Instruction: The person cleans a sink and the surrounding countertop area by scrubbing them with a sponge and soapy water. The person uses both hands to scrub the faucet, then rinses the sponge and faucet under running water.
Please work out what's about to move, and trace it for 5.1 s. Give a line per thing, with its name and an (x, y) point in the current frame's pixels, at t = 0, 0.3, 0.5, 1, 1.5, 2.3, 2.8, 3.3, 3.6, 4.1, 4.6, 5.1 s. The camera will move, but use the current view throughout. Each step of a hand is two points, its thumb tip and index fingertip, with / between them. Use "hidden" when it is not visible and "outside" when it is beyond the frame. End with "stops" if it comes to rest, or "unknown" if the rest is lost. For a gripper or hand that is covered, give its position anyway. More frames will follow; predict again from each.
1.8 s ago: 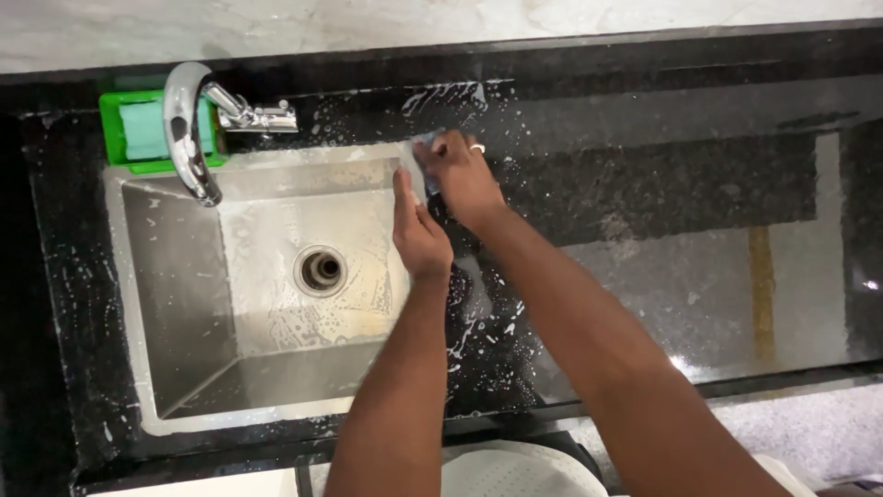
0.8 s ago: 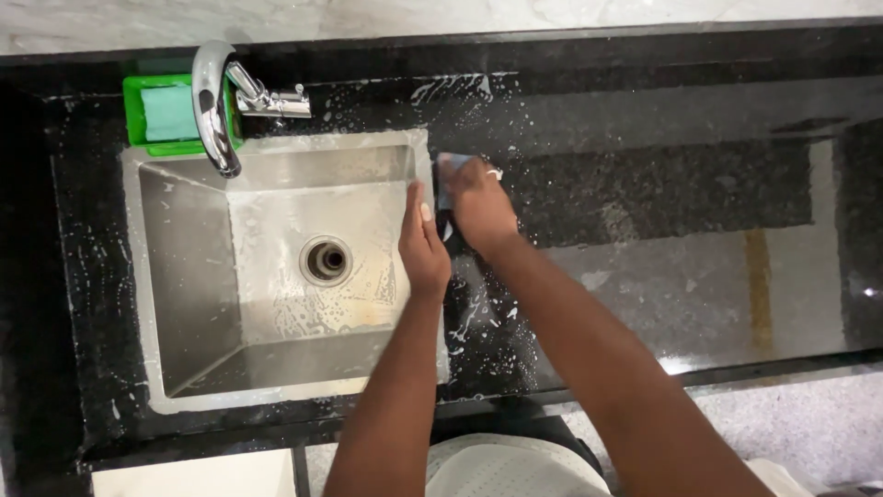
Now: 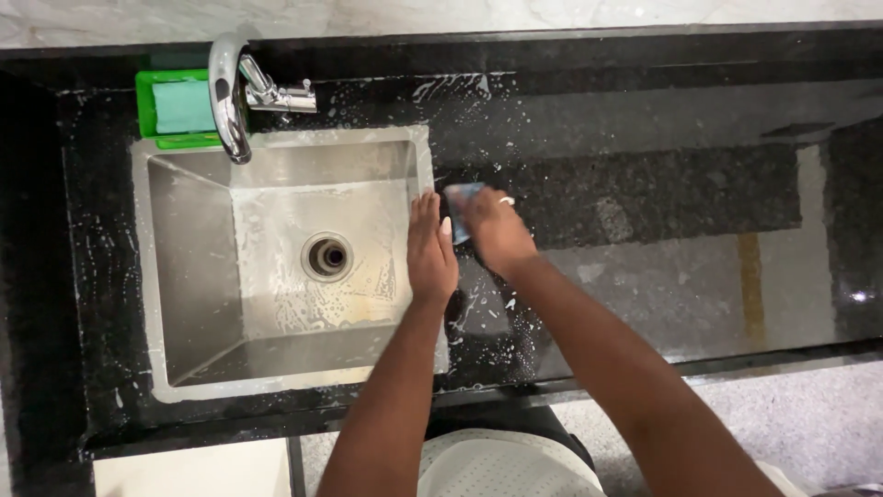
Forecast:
blue scrubbing sponge: (462, 207) (460, 225) (468, 220) (454, 255) (460, 259) (446, 298) (439, 302) (451, 316) (459, 326) (493, 289) (456, 283) (431, 224)
left hand: (445, 223)/(433, 195) (444, 235)/(436, 206) (445, 250)/(436, 222) (435, 272)/(432, 244) (443, 301)/(438, 273) (419, 318)/(419, 290) (409, 307)/(414, 285) (410, 313)/(414, 293) (414, 314)/(420, 296) (425, 318)/(427, 299) (423, 320)/(423, 295) (405, 257)/(413, 240)
right hand: (469, 221)/(455, 191) (464, 237)/(453, 210) (459, 230)/(458, 208) (465, 270)/(451, 243) (460, 282)/(446, 252) (463, 312)/(436, 282) (444, 327)/(428, 296) (461, 340)/(438, 305) (463, 336)/(462, 312) (493, 305)/(495, 282) (474, 299)/(447, 264) (435, 247)/(421, 211)

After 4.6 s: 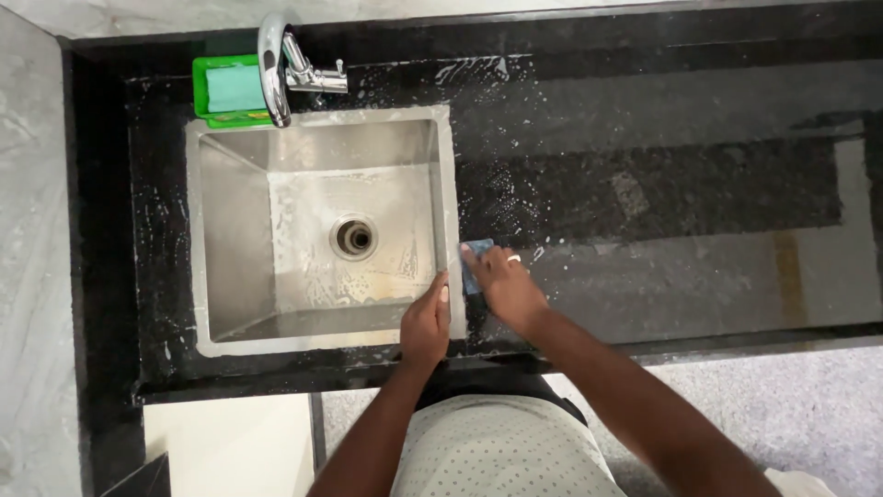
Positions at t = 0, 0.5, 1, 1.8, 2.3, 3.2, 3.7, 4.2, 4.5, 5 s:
blue scrubbing sponge: (476, 262) (454, 203) (402, 91) (385, 97) (386, 98) (387, 101) (378, 113) (422, 121) (392, 126) (315, 71)
curved chrome faucet spout: (272, 69) (272, 69) (272, 69) (272, 69) (272, 69) (272, 69) (272, 69) (272, 69) (272, 69) (271, 43)
left hand: (443, 294)/(444, 271) (428, 235)/(436, 221) (387, 152)/(398, 136) (343, 146)/(316, 113) (348, 154)/(332, 120) (339, 154)/(336, 121) (352, 155)/(338, 124) (351, 155)/(340, 124) (349, 157)/(340, 125) (317, 122)/(315, 81)
right hand: (493, 278)/(468, 243) (457, 226)/(445, 191) (397, 123)/(386, 92) (370, 144)/(377, 102) (355, 158)/(360, 113) (381, 167)/(384, 112) (373, 171)/(376, 122) (395, 169)/(413, 124) (402, 146)/(390, 133) (338, 78)/(321, 65)

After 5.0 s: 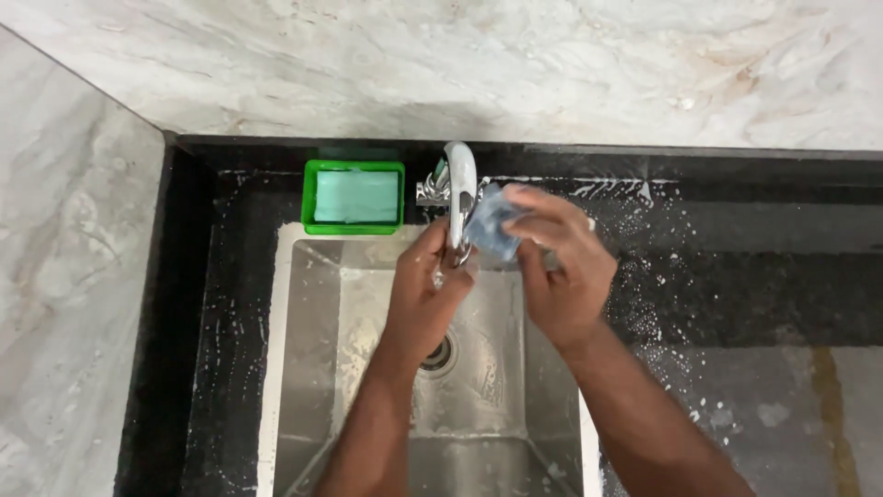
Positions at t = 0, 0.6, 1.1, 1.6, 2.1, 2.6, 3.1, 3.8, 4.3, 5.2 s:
blue scrubbing sponge: (494, 222) (443, 226) (450, 223) (428, 205) (474, 246) (450, 268) (440, 281) (418, 264) (395, 239) (426, 204)
curved chrome faucet spout: (461, 197) (457, 238) (463, 241) (455, 226) (478, 199) (441, 219) (439, 225) (441, 221) (445, 229) (451, 241)
left hand: (470, 269)/(475, 221) (481, 270)/(470, 291) (492, 268)/(476, 281) (478, 269)/(464, 288) (491, 310)/(492, 250) (443, 162)/(465, 191) (450, 159)/(448, 206) (447, 152)/(485, 154) (419, 160)/(440, 194) (449, 166)/(457, 162)
right hand: (517, 230)/(510, 220) (469, 241)/(464, 246) (460, 191)/(441, 218) (449, 169)/(421, 194) (511, 264)/(472, 260) (452, 274)/(449, 246) (449, 267)/(448, 250) (414, 261)/(475, 207) (403, 246)/(413, 178) (433, 210)/(435, 238)

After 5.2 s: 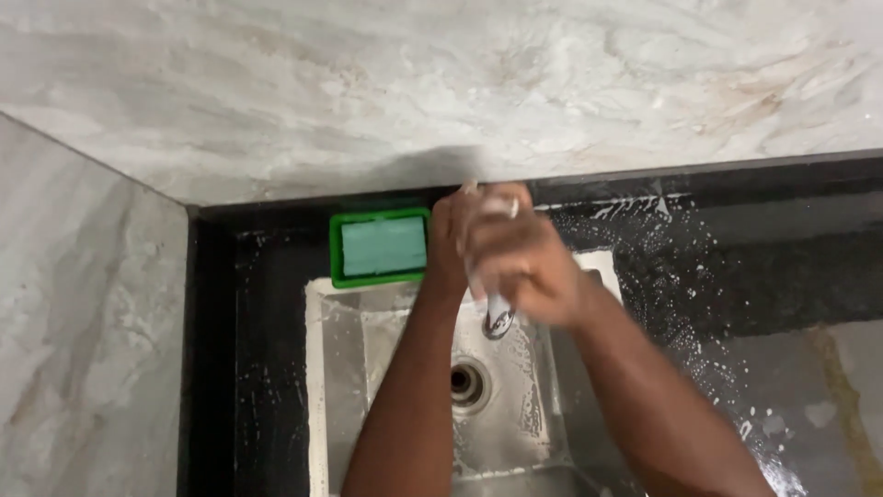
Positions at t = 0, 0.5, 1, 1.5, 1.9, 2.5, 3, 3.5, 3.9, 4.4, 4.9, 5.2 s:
blue scrubbing sponge: (476, 262) (486, 237) (502, 270) hidden hidden hidden hidden hidden hidden (515, 215) (491, 223) (493, 235)
green soap dish with soap bar: (382, 247) (382, 247) (382, 247) (382, 247) (382, 247) (382, 247) (382, 247) (382, 247) (382, 247) (382, 247) (355, 253) (312, 263)
curved chrome faucet spout: (495, 287) (504, 273) (489, 269) (492, 259) (518, 254) stops
left hand: (487, 213)/(490, 206) (485, 212)/(494, 204) (450, 188)/(486, 207) (441, 214)/(455, 196) (443, 227)/(449, 178) (444, 251)/(444, 206) (465, 234)/(452, 206) (465, 236)/(451, 212) (464, 237)/(451, 208) (463, 239)/(453, 207) (425, 250)/(434, 204) (394, 259)/(397, 208)
right hand: (489, 272)/(484, 291) (516, 231)/(467, 248) (525, 267)/(493, 182) (468, 236)/(472, 199) (498, 229)/(518, 217) (481, 243)/(491, 231) (533, 231)/(527, 223) (509, 205)/(508, 204) (510, 206)/(510, 203) (508, 207)/(505, 198) (503, 212)/(503, 203) (497, 224)/(514, 225)

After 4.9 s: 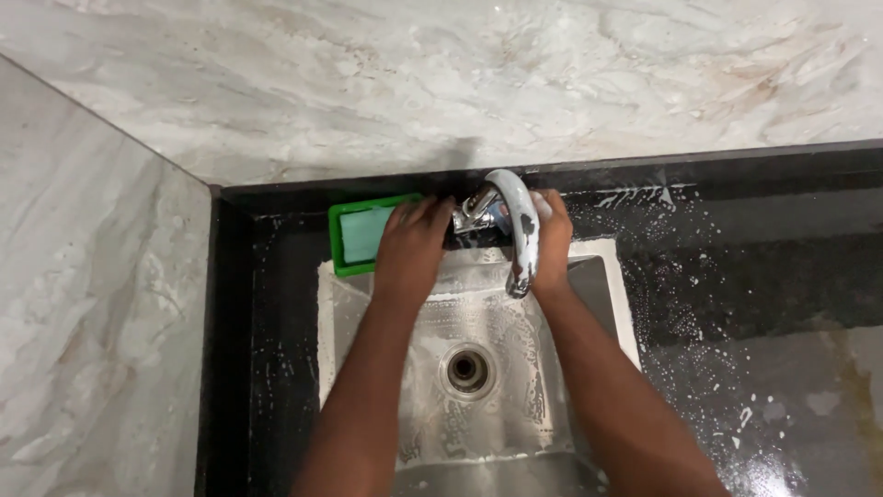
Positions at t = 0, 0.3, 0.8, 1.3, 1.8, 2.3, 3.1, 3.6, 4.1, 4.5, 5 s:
blue scrubbing sponge: (502, 218) (505, 230) (493, 266) (448, 254) (470, 230) (465, 225) (496, 235) (487, 230) (505, 214) (500, 220) (510, 216)
green soap dish with soap bar: (370, 235) (334, 243) (356, 259) stops
left hand: (439, 244)/(447, 199) (409, 252)/(412, 201) (478, 274)/(484, 277) (446, 263)/(447, 274) (501, 248)/(456, 224) (503, 254)/(447, 217) (540, 240)/(484, 223) (474, 241)/(456, 232) (513, 251)/(513, 220) (538, 265)/(523, 226) (528, 281)/(525, 238)
right hand: (514, 208)/(514, 199) (508, 219)/(525, 221) (500, 273)/(500, 251) (546, 221)/(549, 211) (548, 223)/(552, 211) (543, 220)/(552, 210) (541, 222)/(548, 200) (538, 225)/(546, 203) (536, 225)/(545, 200) (535, 223)/(544, 206) (533, 238)/(541, 219)

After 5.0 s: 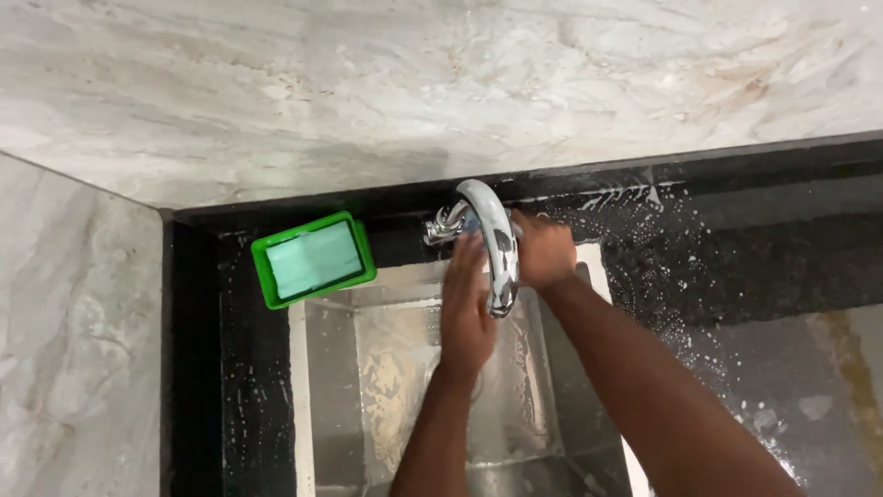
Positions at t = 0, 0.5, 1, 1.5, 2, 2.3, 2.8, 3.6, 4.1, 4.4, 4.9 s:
blue scrubbing sponge: (470, 224) (482, 226) (491, 227) (479, 233) (437, 238) (412, 272) (430, 250) (424, 231) (431, 274) (417, 254) (423, 243)
curved chrome faucet spout: (498, 242) (506, 231) (430, 223) (410, 242) (401, 239) (395, 253) (397, 241) (394, 239) (395, 251) stops
left hand: (490, 291)/(485, 248) (541, 231)/(530, 204) (454, 222)/(433, 190) (403, 243)/(410, 265) (388, 239)/(400, 274) (388, 244)/(397, 261) (384, 242)/(397, 279) (370, 244)/(388, 280) (382, 259)/(394, 282) (379, 256)/(393, 294) (375, 253)/(391, 286)
right hand: (501, 241)/(510, 221) (507, 224)/(518, 202) (505, 220)/(515, 207) (490, 224)/(483, 215) (434, 256)/(439, 210) (415, 283)/(416, 245) (406, 292)/(450, 220) (424, 254)/(425, 210) (443, 298)/(443, 230) (433, 255)/(423, 217) (421, 259)/(428, 219)

